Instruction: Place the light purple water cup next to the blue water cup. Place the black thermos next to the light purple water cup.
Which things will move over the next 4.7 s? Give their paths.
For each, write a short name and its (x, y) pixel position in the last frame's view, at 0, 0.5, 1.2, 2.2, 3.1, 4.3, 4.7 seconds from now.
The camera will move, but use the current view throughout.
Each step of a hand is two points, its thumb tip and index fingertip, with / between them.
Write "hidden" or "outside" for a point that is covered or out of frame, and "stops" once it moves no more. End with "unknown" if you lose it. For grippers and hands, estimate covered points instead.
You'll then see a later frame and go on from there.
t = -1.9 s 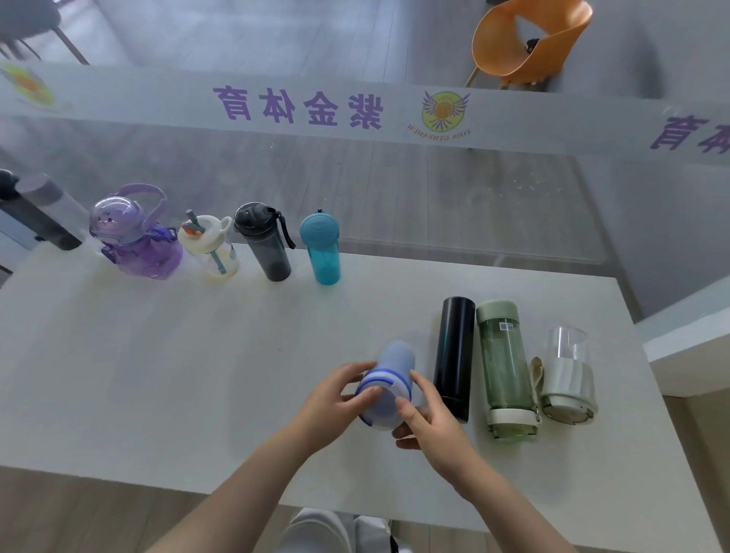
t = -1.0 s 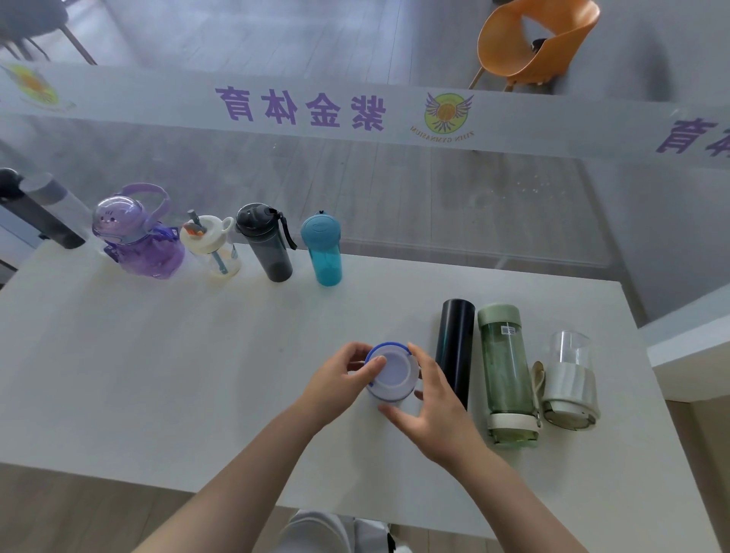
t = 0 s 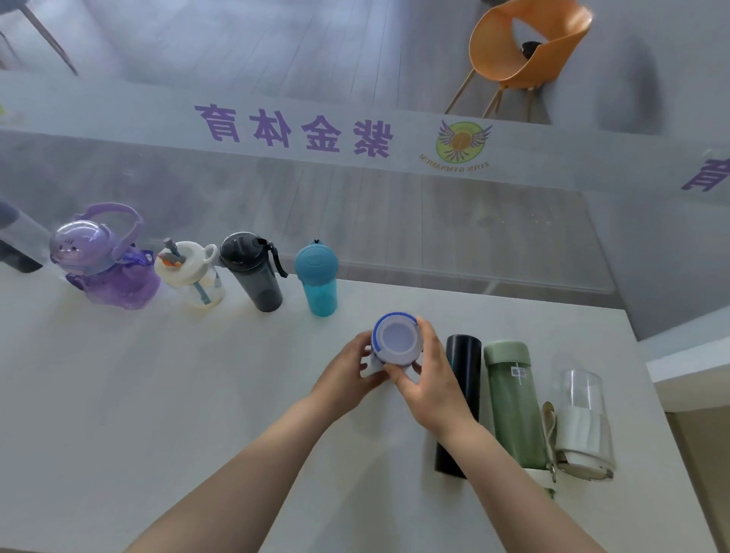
light purple water cup: (395, 342) (387, 290) (383, 272) stops
black thermos: (461, 393) (461, 393) (461, 393) (461, 393) (461, 408) (413, 431) (410, 425)
left hand: (390, 370)/(389, 335) (389, 314)/(376, 286) (385, 296)/(373, 269) (385, 382)/(380, 362) (455, 457)/(439, 433) (385, 473)/(379, 435) (405, 458)/(395, 394)
right hand: (385, 364)/(416, 316) (377, 302)/(406, 262) (376, 284)/(402, 241) (454, 395)/(468, 355) (456, 467)/(469, 438) (427, 447)/(422, 402) (419, 443)/(432, 398)

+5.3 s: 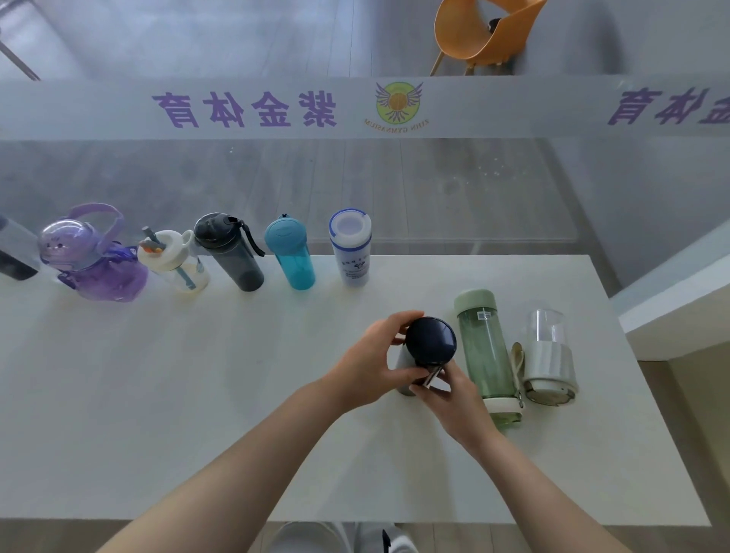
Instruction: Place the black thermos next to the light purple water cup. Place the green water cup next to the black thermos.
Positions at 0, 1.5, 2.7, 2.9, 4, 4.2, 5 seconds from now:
black thermos: (425, 352) (416, 234) stops
green water bottle: (487, 356) (487, 356) (487, 356) (487, 356) (499, 357) (499, 356) (543, 354)
left hand: (424, 369)/(420, 314) (413, 239)/(407, 207) (410, 292)/(400, 265) (428, 329)/(422, 304) (515, 414)/(472, 383) (510, 414)/(475, 384) (498, 372)/(511, 360)
right hand: (413, 386)/(419, 350) (411, 264)/(417, 234) (457, 297)/(472, 269) (490, 337)/(501, 306) (533, 414)/(511, 368) (533, 422)/(509, 369) (544, 399)/(548, 337)

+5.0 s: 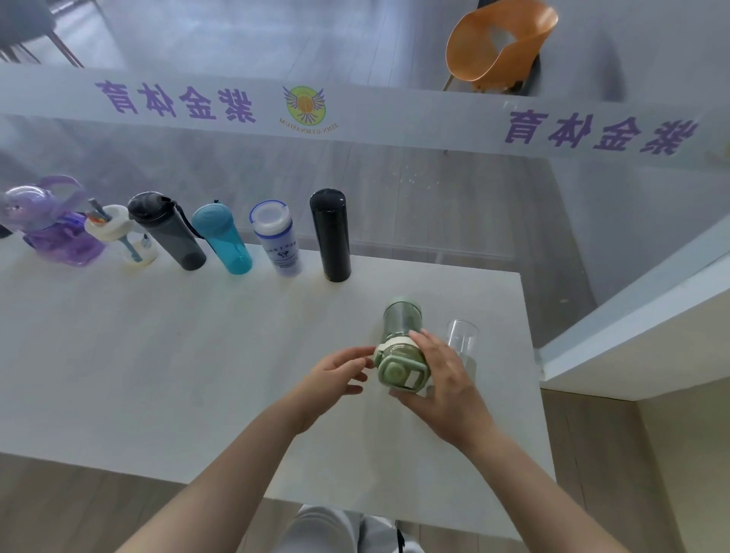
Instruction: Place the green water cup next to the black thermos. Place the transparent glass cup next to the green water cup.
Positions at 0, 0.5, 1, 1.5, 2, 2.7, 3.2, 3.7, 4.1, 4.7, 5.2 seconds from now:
green water bottle: (401, 348) (423, 315) (420, 290) (414, 266) (400, 228) (400, 223) (399, 231) stops
transparent glass cup with white sleeve: (460, 353) (460, 353) (460, 353) (460, 353) (460, 353) (460, 353) (460, 353) (460, 353) (426, 356) (415, 374) (420, 377)
left hand: (362, 361)/(379, 353) (413, 358)/(403, 303) (409, 331)/(404, 279) (397, 299)/(395, 268) (390, 264)/(385, 238) (388, 265)/(382, 230) (385, 277)/(374, 249) (396, 357)/(391, 336) (411, 391)/(403, 359) (391, 400)/(396, 363) (414, 410)/(417, 353)
right hand: (391, 389)/(410, 334) (414, 322)/(432, 292) (402, 297)/(432, 264) (400, 267)/(426, 236) (385, 223)/(410, 199) (387, 224)/(413, 194) (412, 244)/(443, 216) (441, 367)/(449, 329) (430, 408)/(436, 358) (418, 393)/(434, 361) (433, 373)/(429, 386)

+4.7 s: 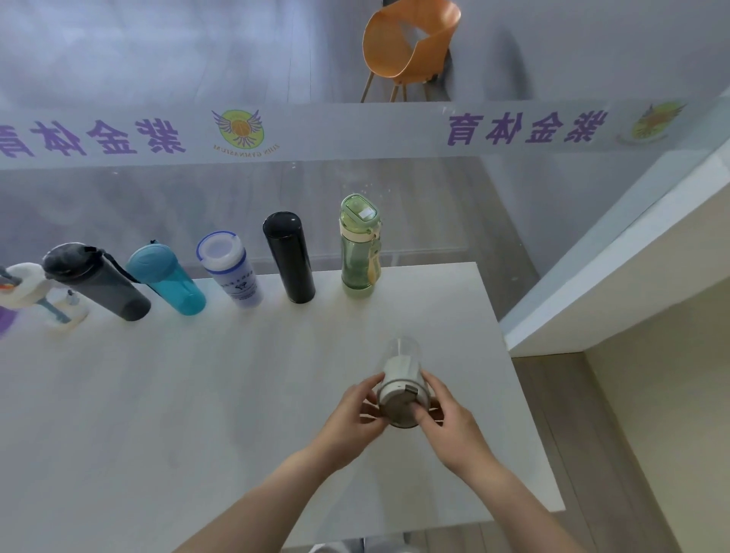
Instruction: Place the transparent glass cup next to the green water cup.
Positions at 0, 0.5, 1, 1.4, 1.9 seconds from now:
transparent glass cup with white sleeve: (403, 384) (408, 387) (444, 368) (463, 344) (448, 294)
left hand: (385, 417)/(383, 377) (411, 423)/(403, 365) (447, 395)/(436, 354) (467, 371)/(456, 336) (451, 319)/(440, 290)
right hand: (411, 405)/(419, 368) (423, 383)/(421, 395) (449, 400)/(471, 345) (465, 361)/(489, 316) (451, 303)/(472, 266)

